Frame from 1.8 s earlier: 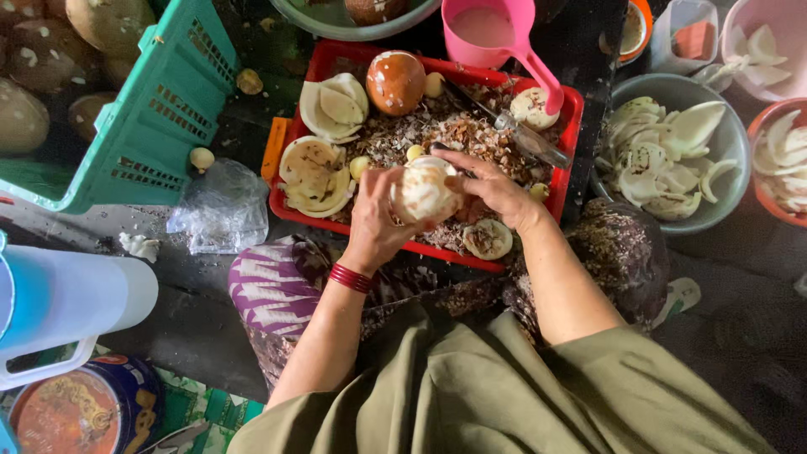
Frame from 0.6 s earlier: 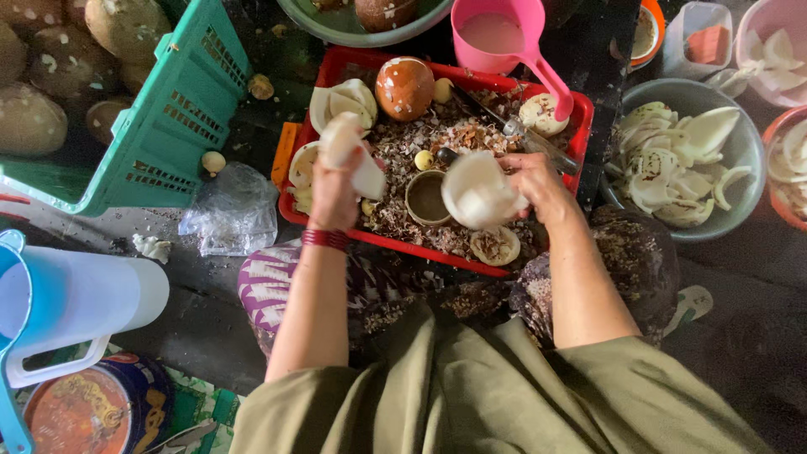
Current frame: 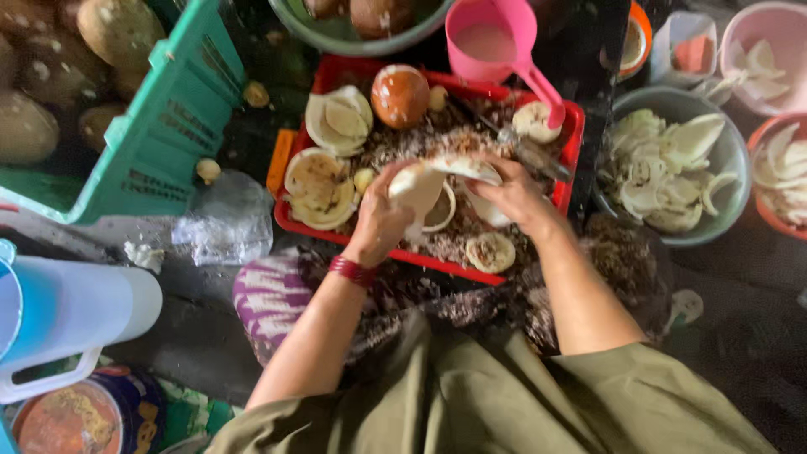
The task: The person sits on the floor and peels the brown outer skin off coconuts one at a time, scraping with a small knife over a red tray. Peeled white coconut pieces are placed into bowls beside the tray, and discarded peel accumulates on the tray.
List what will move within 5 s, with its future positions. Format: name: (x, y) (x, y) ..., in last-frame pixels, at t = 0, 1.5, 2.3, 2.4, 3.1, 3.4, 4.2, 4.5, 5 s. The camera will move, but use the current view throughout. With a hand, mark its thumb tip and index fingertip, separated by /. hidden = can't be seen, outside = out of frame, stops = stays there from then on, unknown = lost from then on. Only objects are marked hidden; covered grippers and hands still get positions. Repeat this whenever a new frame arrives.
peeled white coconut flesh: (435, 180) (579, 89) (519, 101) (552, 121) (707, 136) hidden hidden hidden hidden
orange-brown coconut: (400, 96) (400, 96) (400, 96) (400, 96) (400, 96) (400, 96) (400, 96) (412, 97) (431, 197)
small black-handled peeling knife: (473, 177) (473, 177) (473, 177) (473, 177) (473, 177) (473, 177) (480, 136) (500, 126) (465, 149)
left hand: (411, 210)/(417, 160) (496, 46)/(486, 35) (499, 119)/(484, 100) (520, 151)/(516, 127) (427, 140)/(419, 117) (365, 152)/(355, 135) (415, 131)/(386, 44) (437, 127)/(398, 56) (443, 235)/(403, 163)
right hand: (470, 181)/(464, 151) (565, 82)/(579, 64) (524, 116)/(518, 99) (562, 136)/(550, 123) (680, 150)/(745, 121) (540, 148)/(533, 126) (473, 172)/(470, 157) (482, 169)/(472, 156) (469, 172)/(456, 168)

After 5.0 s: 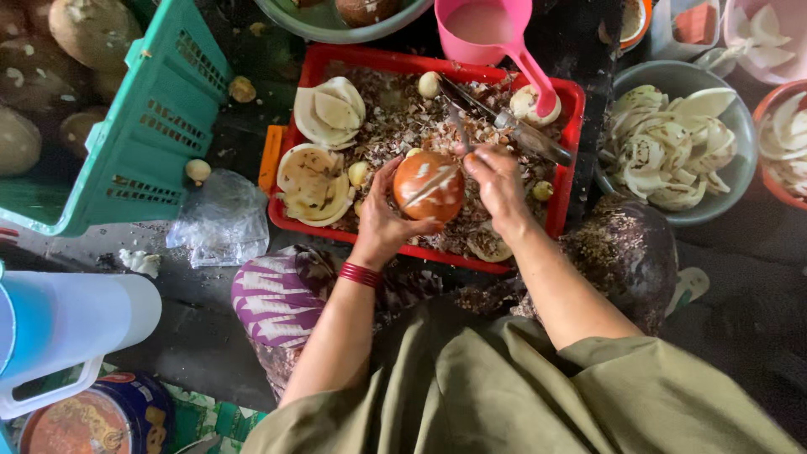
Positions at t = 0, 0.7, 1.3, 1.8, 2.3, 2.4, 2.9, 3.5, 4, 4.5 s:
small black-handled peeling knife: (462, 136) (453, 144) hidden hidden (441, 141) (443, 142) (449, 143) (456, 145) (440, 136) hidden
left hand: (442, 227)/(398, 154) (453, 230)/(397, 156) (453, 211)/(406, 152) (453, 196)/(418, 148) (458, 206)/(422, 149) (458, 209)/(419, 151) (452, 197)/(423, 147) (458, 210)/(427, 152) (456, 205)/(419, 152) (449, 204)/(427, 154)
right hand: (466, 160)/(453, 157) (464, 159)/(448, 151) (444, 171)/(445, 158) (440, 165)/(441, 158) (441, 159)/(423, 162) (443, 161)/(425, 163) (444, 159)/(446, 160) (457, 156)/(440, 157) (450, 163)/(437, 168) (441, 167)/(440, 168)

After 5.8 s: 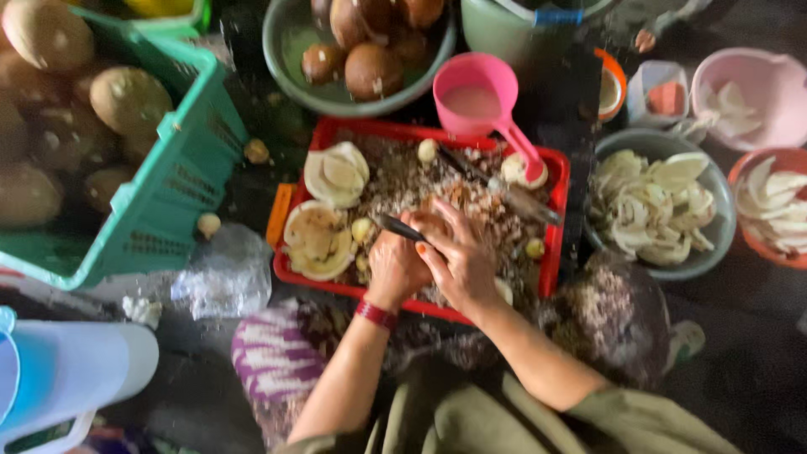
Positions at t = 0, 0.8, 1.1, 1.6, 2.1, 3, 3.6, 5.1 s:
orange-brown coconut: (416, 233) (428, 240) (434, 239) (431, 240) (435, 242) (433, 242) (431, 235) (422, 235)
small black-handled peeling knife: (403, 230) (436, 208) (447, 201) (444, 205) (472, 199) (459, 199) hidden hidden
left hand: (448, 253)/(422, 208) (446, 264)/(421, 209) (454, 268)/(423, 210) (451, 267)/(419, 214) (458, 273)/(420, 208) (458, 274)/(413, 203) (448, 247)/(422, 209) (451, 251)/(433, 206)
right hand: (429, 235)/(430, 220) (447, 223)/(441, 223) (448, 222)/(432, 223) (451, 218)/(437, 224) (463, 215)/(445, 212) (454, 217)/(447, 215) (447, 220)/(459, 195) (431, 219)/(439, 223)

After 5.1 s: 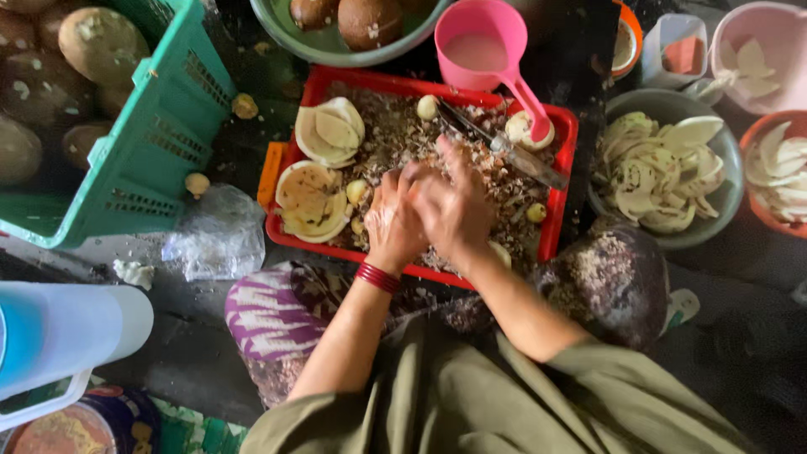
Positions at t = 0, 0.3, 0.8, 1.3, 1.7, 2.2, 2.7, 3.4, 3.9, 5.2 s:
small black-handled peeling knife: hidden (454, 149) (394, 192) (397, 191) (400, 190) hidden hidden hidden hidden (439, 163)
left hand: (450, 213)/(433, 165) (454, 229)/(421, 164) (445, 205)/(422, 160) (449, 207)/(415, 157) (451, 208)/(430, 167) (449, 207)/(415, 159) (449, 226)/(419, 169) (446, 220)/(408, 163) (446, 217)/(417, 167) (455, 218)/(427, 163)
right hand: (429, 179)/(438, 184) (449, 167)/(437, 165) (427, 200)/(424, 179) (442, 189)/(444, 195) (432, 195)/(431, 180) (433, 196)/(437, 188) (441, 180)/(431, 171) (434, 191)/(433, 177) (440, 181)/(435, 174) (446, 176)/(437, 171)

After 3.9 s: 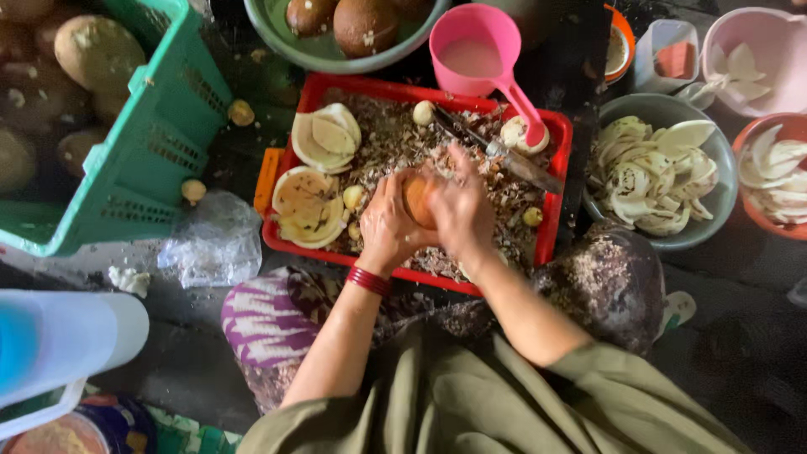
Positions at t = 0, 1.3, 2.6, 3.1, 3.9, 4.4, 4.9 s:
left hand: (443, 222)/(414, 172) (452, 223)/(423, 169) (446, 236)/(419, 176) (445, 243)/(413, 174) (442, 227)/(414, 175) (439, 223)/(412, 166) (440, 219)/(409, 168)
right hand: (436, 186)/(431, 179) (442, 181)/(433, 175) (428, 181)/(414, 187) (452, 178)/(432, 177) (443, 177)/(437, 175) (438, 187)/(434, 183) (431, 191)/(434, 180)

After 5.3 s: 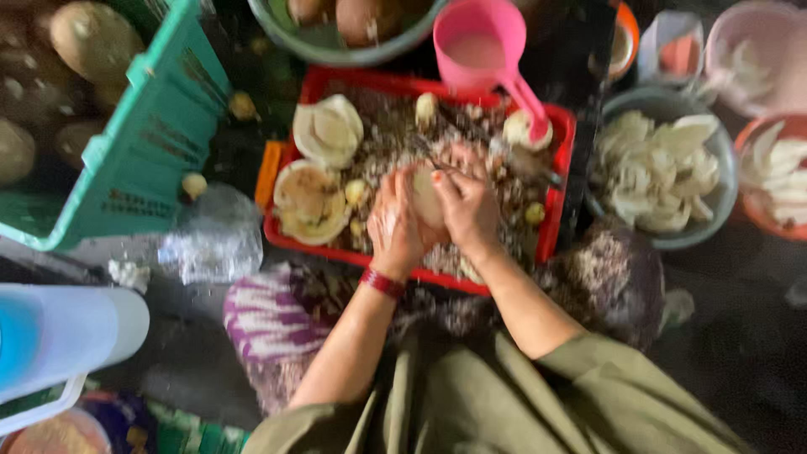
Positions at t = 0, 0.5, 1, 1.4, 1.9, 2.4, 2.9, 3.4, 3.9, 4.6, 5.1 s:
small black-handled peeling knife: (431, 160) (410, 182) (458, 153) (452, 150) (442, 154) (432, 157) (449, 164) (438, 153) (415, 180) (434, 158) (438, 162)
left hand: (439, 219)/(413, 168) (448, 212)/(404, 165) (430, 247)/(438, 173) (449, 242)/(396, 170) (447, 209)/(425, 161) (452, 227)/(426, 168) (454, 232)/(433, 171) (456, 229)/(423, 165) (451, 212)/(429, 162) (449, 230)/(422, 171) (444, 238)/(433, 173)
right hand: (433, 181)/(425, 170) (443, 176)/(445, 166) (472, 167)/(453, 168) (461, 173)/(447, 171) (442, 190)/(442, 181) (441, 175)/(429, 188) (450, 179)/(435, 186) (448, 172)/(444, 171) (440, 178)/(448, 166) (444, 174)/(435, 173) (446, 183)/(435, 188)

